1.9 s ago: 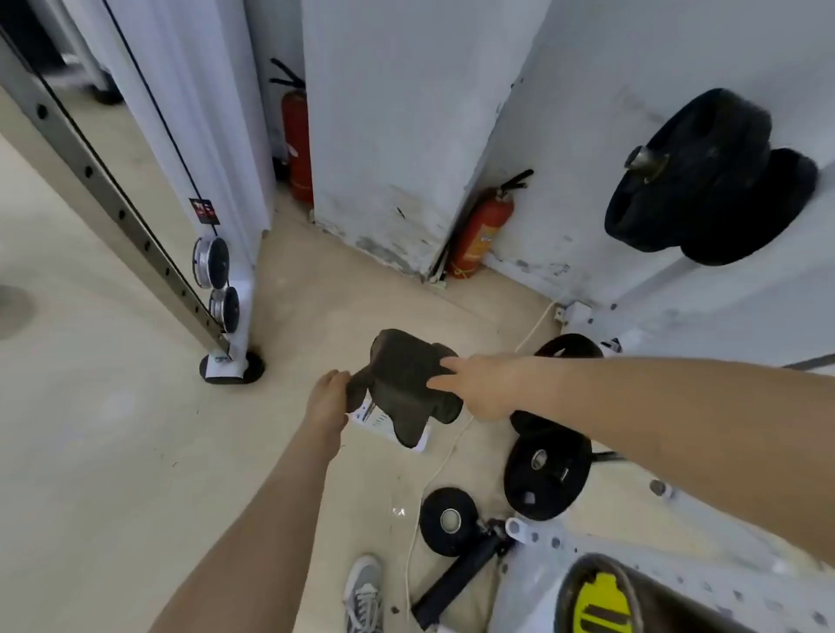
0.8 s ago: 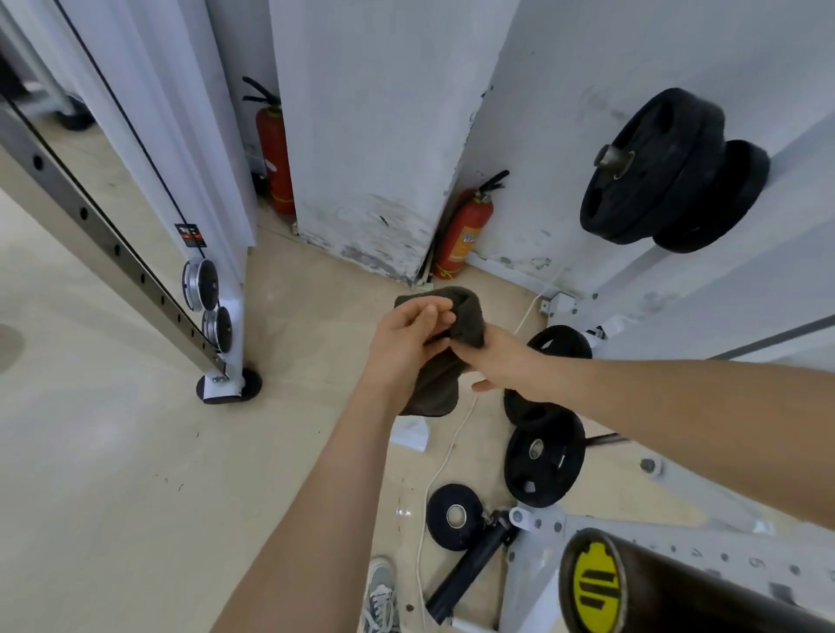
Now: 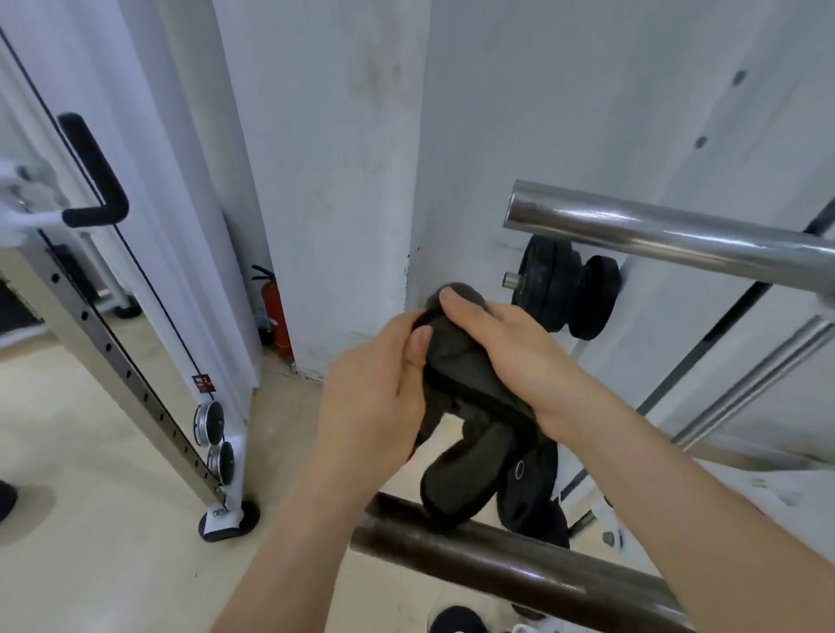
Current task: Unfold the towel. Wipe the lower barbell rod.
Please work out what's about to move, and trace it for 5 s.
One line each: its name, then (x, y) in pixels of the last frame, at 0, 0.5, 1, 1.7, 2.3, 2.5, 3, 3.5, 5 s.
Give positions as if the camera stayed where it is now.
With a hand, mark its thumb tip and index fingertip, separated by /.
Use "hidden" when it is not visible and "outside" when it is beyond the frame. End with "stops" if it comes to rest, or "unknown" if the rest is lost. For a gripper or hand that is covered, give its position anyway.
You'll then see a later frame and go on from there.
green and grey towel: (470, 405) outside outside hidden hidden hidden hidden outside outside
left hand: (425, 320)/(438, 305) outside outside outside unknown
right hand: (437, 292)/(425, 336) outside outside unknown

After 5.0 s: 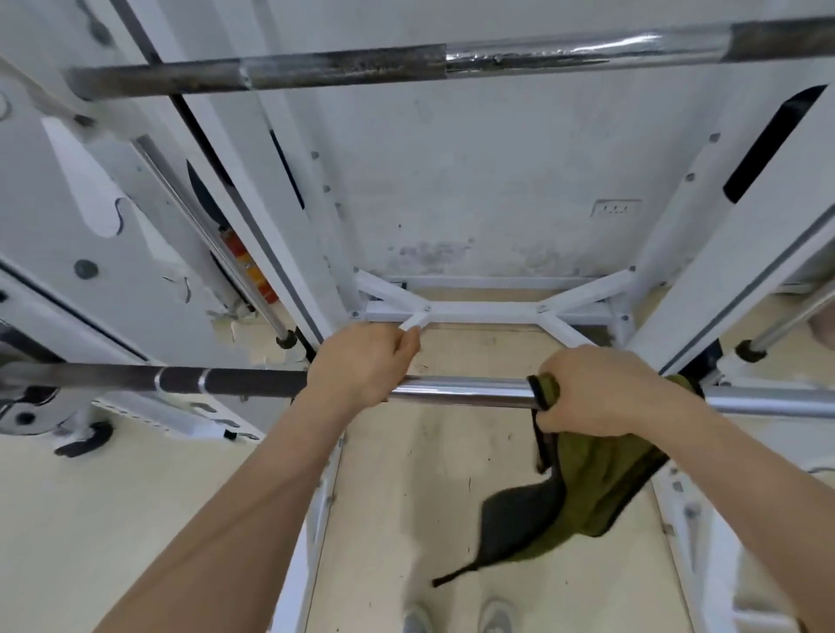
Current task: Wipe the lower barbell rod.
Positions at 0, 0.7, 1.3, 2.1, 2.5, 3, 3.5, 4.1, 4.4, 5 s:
green and grey towel: (594, 470) (615, 472) (510, 463) (732, 425) (798, 461) (483, 422) (256, 409) (150, 436) (169, 422) (256, 427)
left hand: (414, 323)/(396, 366) (403, 367)/(437, 337) (492, 450)/(495, 354) (714, 390)/(701, 389) (749, 395)/(739, 390) (426, 403)/(420, 392) (242, 389)/(227, 386) (122, 378)/(122, 377) (139, 388)/(145, 382) (225, 402)/(221, 383)
right hand: (542, 420)/(560, 412) (592, 402)/(617, 403) (543, 441)/(552, 375) (825, 445)/(806, 351) (806, 428)/(803, 394) (512, 399)/(511, 377) (270, 384)/(278, 376) (136, 388)/(136, 384) (181, 379)/(181, 366) (273, 385)/(268, 373)

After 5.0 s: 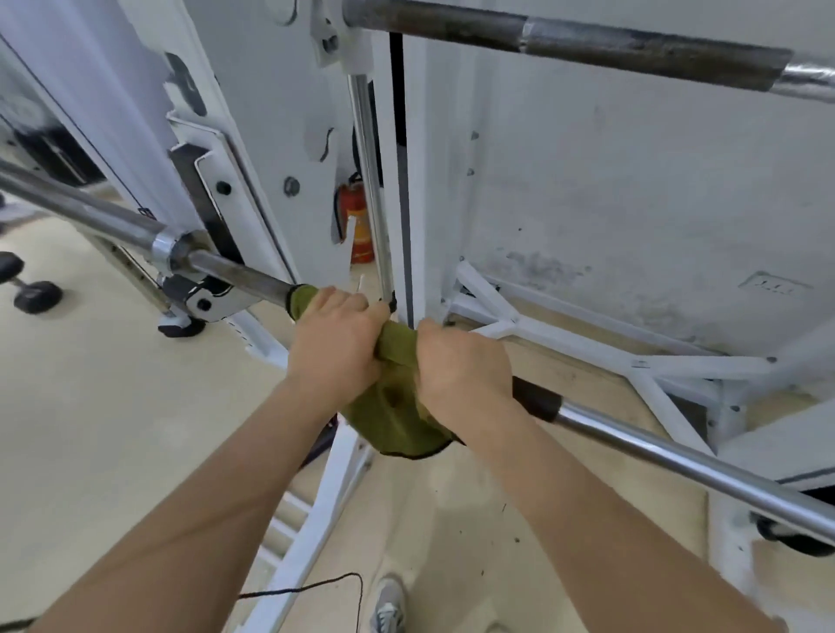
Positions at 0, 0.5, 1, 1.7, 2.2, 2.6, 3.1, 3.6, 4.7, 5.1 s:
green and grey towel: (394, 392) (578, 440) (596, 499) (360, 383) (412, 380) (398, 391) (422, 385) (466, 427) (303, 334) (303, 363)
left hand: (369, 356)/(372, 336) (549, 425)/(535, 411) (585, 449)/(597, 419) (331, 345)/(345, 309) (386, 301)/(354, 336) (408, 301)/(375, 330) (374, 327)/(373, 320) (456, 420)/(474, 345) (310, 313)/(304, 305) (320, 323)/(336, 289)
right hand: (425, 358)/(424, 344) (608, 432)/(637, 449) (592, 440)/(638, 451) (321, 334)/(364, 328) (421, 326)/(469, 388) (457, 400)/(474, 355) (436, 338)/(460, 372) (476, 350)/(485, 378) (463, 386)/(482, 332) (312, 307)/(325, 290)

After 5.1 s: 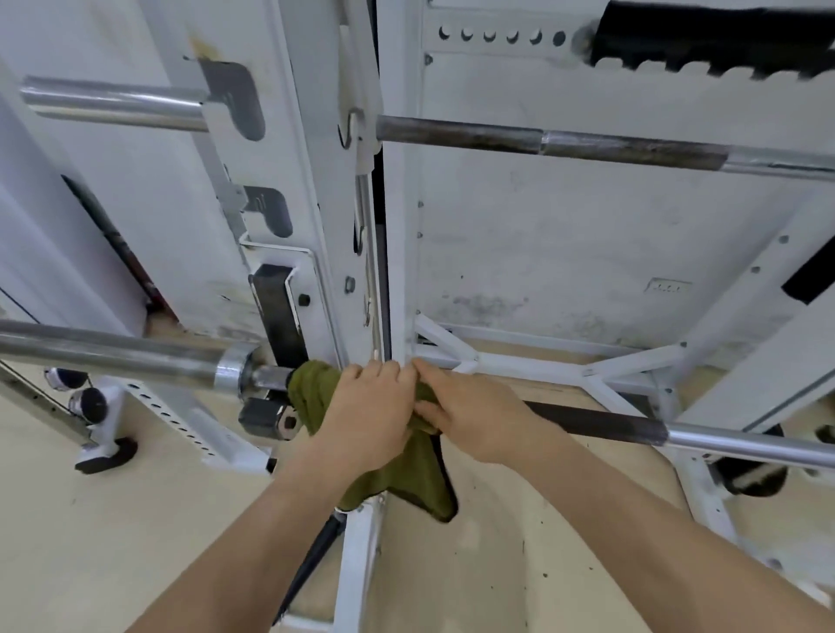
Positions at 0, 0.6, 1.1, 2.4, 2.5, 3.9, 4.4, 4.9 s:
green and grey towel: (407, 454) (508, 446) (461, 434) outside outside outside outside outside
left hand: (408, 409)/(409, 371) (498, 409)/(495, 385) (451, 406)/(438, 395) (697, 399)/(654, 436) (693, 393)/(647, 427) (811, 496)/(819, 431) outside outside
right hand: (414, 395)/(411, 376) (536, 411)/(516, 374) (487, 416)/(504, 402) (828, 434)/outside (727, 430)/(760, 458) outside outside outside

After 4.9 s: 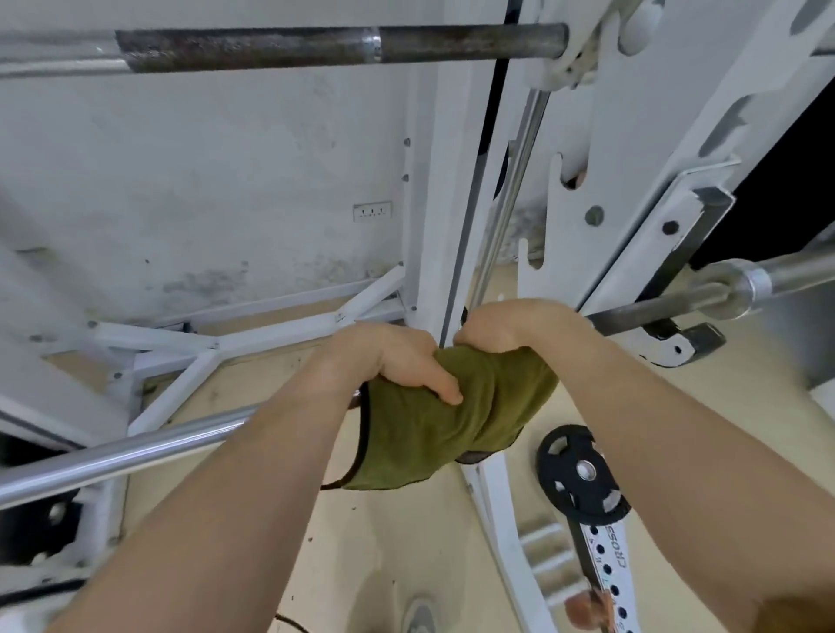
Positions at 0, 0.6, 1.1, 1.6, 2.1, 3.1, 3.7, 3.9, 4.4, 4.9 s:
green and grey towel: (444, 418) (466, 398) (457, 412) (545, 373) (638, 342) (705, 313) (620, 346) (660, 351) (616, 344) (611, 345)
left hand: (464, 402)/(444, 391) (305, 378)/(286, 417) (289, 380)/(302, 367) (402, 368)/(396, 382) (635, 342)/(610, 294) (718, 256)/(719, 260) (565, 340)/(575, 359) (559, 313)/(556, 329) (552, 352)/(556, 351) (570, 265)/(592, 288)
right hand: (456, 334)/(462, 348) (373, 360)/(406, 396) (383, 355)/(415, 384) (423, 347)/(434, 369) (668, 293)/(644, 289) (723, 282)/(704, 273) (643, 337)/(616, 313) (679, 315)/(627, 303) (635, 321)/(622, 307) (666, 255)/(633, 226)

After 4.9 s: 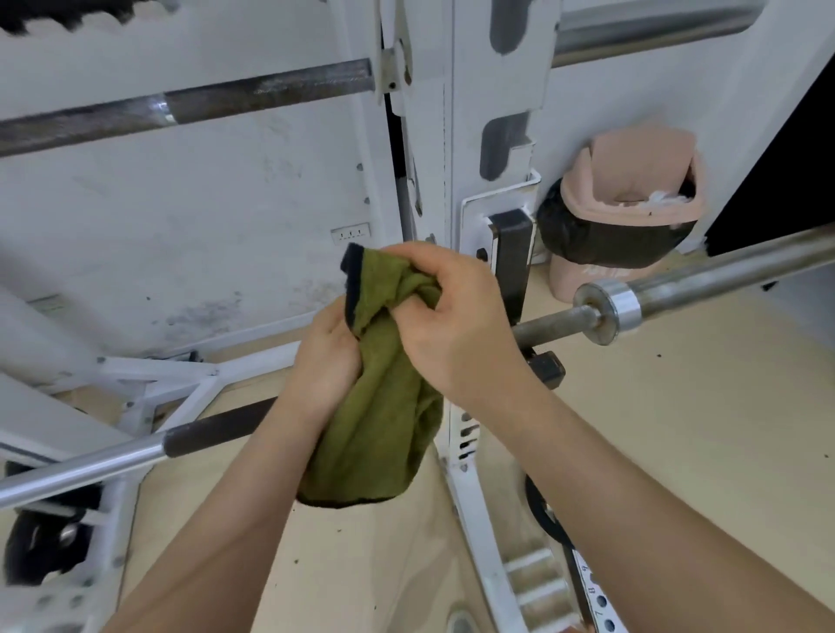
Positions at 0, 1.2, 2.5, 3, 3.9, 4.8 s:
green and grey towel: (378, 392) (477, 389) (610, 366) (818, 58) (673, 298) (683, 295)
left hand: (367, 304)/(378, 329) (455, 364)/(449, 330) (542, 318)/(529, 348) (637, 163)/(666, 134) (632, 298)/(609, 274) (629, 320)/(608, 280)
right hand: (408, 297)/(364, 270) (491, 350)/(470, 343) (638, 369)/(620, 344) outside (714, 247)/(699, 273) (714, 242)/(702, 270)

